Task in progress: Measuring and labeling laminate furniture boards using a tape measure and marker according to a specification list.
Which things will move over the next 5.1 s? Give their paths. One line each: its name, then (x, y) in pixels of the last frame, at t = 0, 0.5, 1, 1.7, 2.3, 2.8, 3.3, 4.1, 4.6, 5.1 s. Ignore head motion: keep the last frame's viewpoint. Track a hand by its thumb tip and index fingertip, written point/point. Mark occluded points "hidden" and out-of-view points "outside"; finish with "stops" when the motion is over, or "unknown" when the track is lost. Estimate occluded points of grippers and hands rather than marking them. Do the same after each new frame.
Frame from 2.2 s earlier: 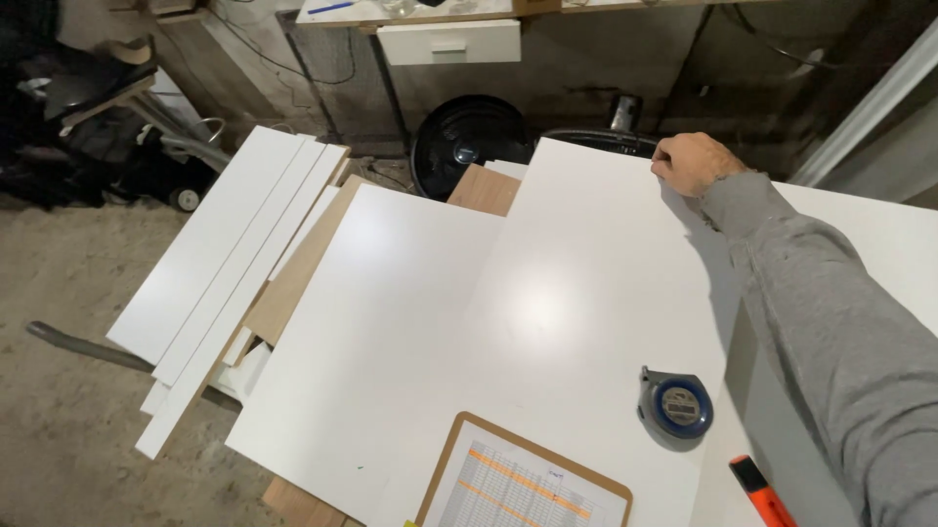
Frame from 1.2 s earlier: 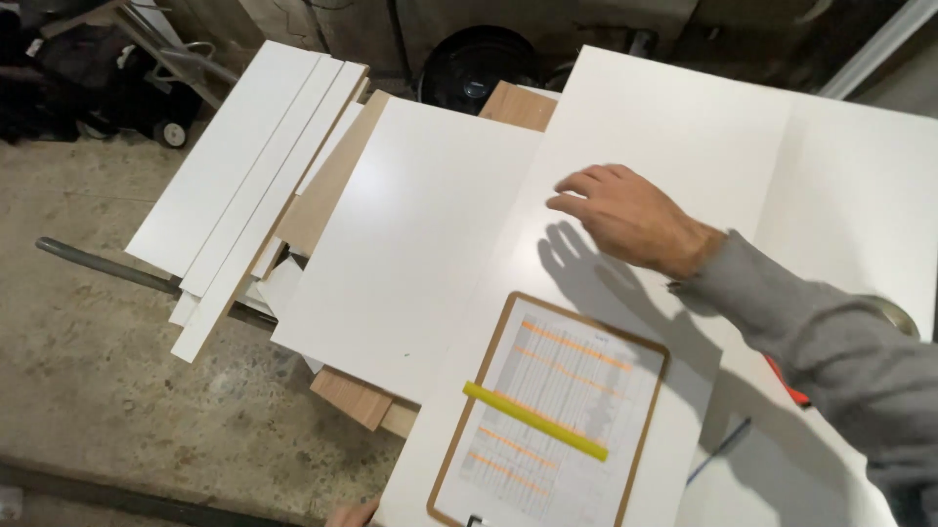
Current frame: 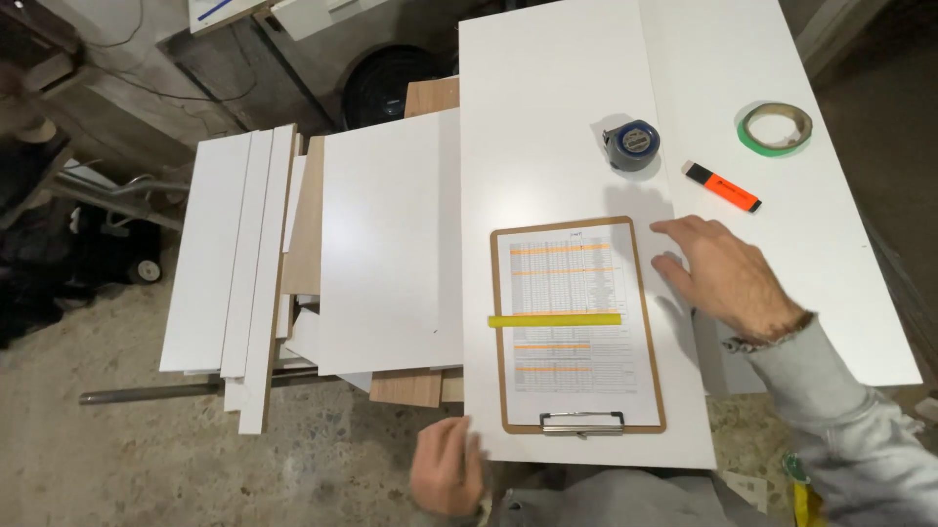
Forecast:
blue and gray tape measure: (632, 143) (632, 143) (702, 235) (743, 483) (837, 458) (837, 457) (839, 468) (839, 478) (833, 477) (831, 480)
clipboard with specification list: (575, 325) (592, 325) (577, 293) (578, 269) stops
left hand: (478, 439)/(468, 422) (577, 443)/(575, 400) (568, 402)/(565, 367) (476, 428)/(473, 432) (468, 422)/(456, 422) (465, 415)/(454, 413) (466, 419)/(457, 412) (457, 416)/(449, 406) stops
right hand: (662, 262)/(667, 227) (657, 211)/(666, 148) (673, 273)/(702, 209) (731, 520)/(728, 460) (819, 484)/(834, 444) (822, 479)/(828, 438) (816, 490)/(828, 442) (814, 503)/(832, 444) (809, 502)/(826, 444) (813, 500)/(820, 446)

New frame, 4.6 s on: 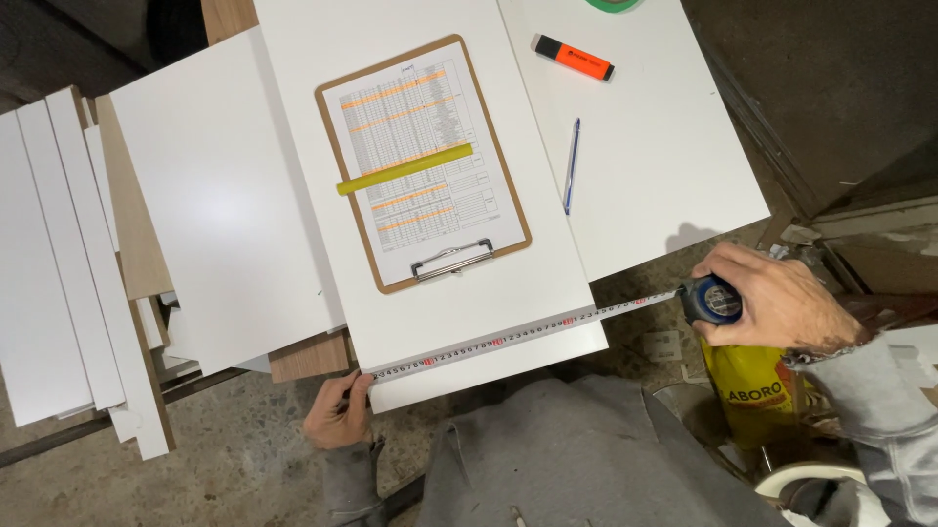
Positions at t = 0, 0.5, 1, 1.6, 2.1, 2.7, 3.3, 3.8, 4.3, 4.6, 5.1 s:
blue and gray tape measure: (712, 302) (710, 304) (702, 323) (760, 307) (736, 238) (709, 158) (658, 147) stops
clipboard with specification list: (422, 164) (422, 164) (422, 164) (422, 164) (429, 195) (445, 222) stops
yellow ruler strip: (405, 168) (405, 168) (405, 168) (405, 168) (405, 168) (405, 168) (404, 217) (406, 223) (405, 225) (402, 228) (401, 232)
left hand: (364, 376)/(355, 369) (364, 374)/(354, 368) (336, 371)/(328, 358) (365, 322)/(356, 303) (450, 315)/(448, 309) (436, 296)/(422, 270) (444, 302)/(420, 263) (446, 311)/(423, 270) (448, 311)/(424, 269) (451, 314)/(423, 269) (456, 315)/(422, 271)
right hand: (699, 331)/(705, 274) (701, 328)/(700, 278) (690, 351)/(701, 314) (737, 310)/(753, 292) unknown

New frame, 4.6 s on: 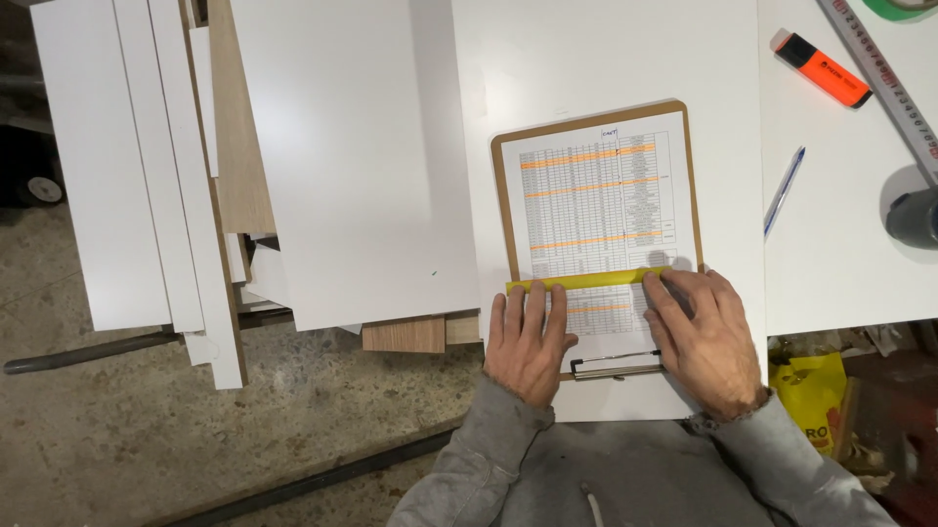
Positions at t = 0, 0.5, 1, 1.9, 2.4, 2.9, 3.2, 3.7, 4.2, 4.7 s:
yellow ruler strip: (586, 280) (582, 284) (582, 271) (584, 264) (583, 262) (586, 258) (588, 259) (588, 255) stops
left hand: (570, 338)/(555, 288) (574, 340)/(552, 289) (573, 332)/(550, 278) (577, 329)/(549, 274) (575, 329)/(550, 274) (576, 326)/(550, 270) (575, 327)/(549, 271) (574, 325)/(551, 269) (577, 319)/(548, 263) (576, 316)/(548, 262)
right hand: (648, 319)/(652, 281) (652, 316)/(654, 278) (649, 305)/(651, 266) (646, 299)/(651, 261) (647, 297)/(650, 261) (649, 294)/(652, 258) (649, 295)/(653, 259) (650, 291)/(651, 257) (650, 287)/(649, 251) (648, 283)/(650, 249)

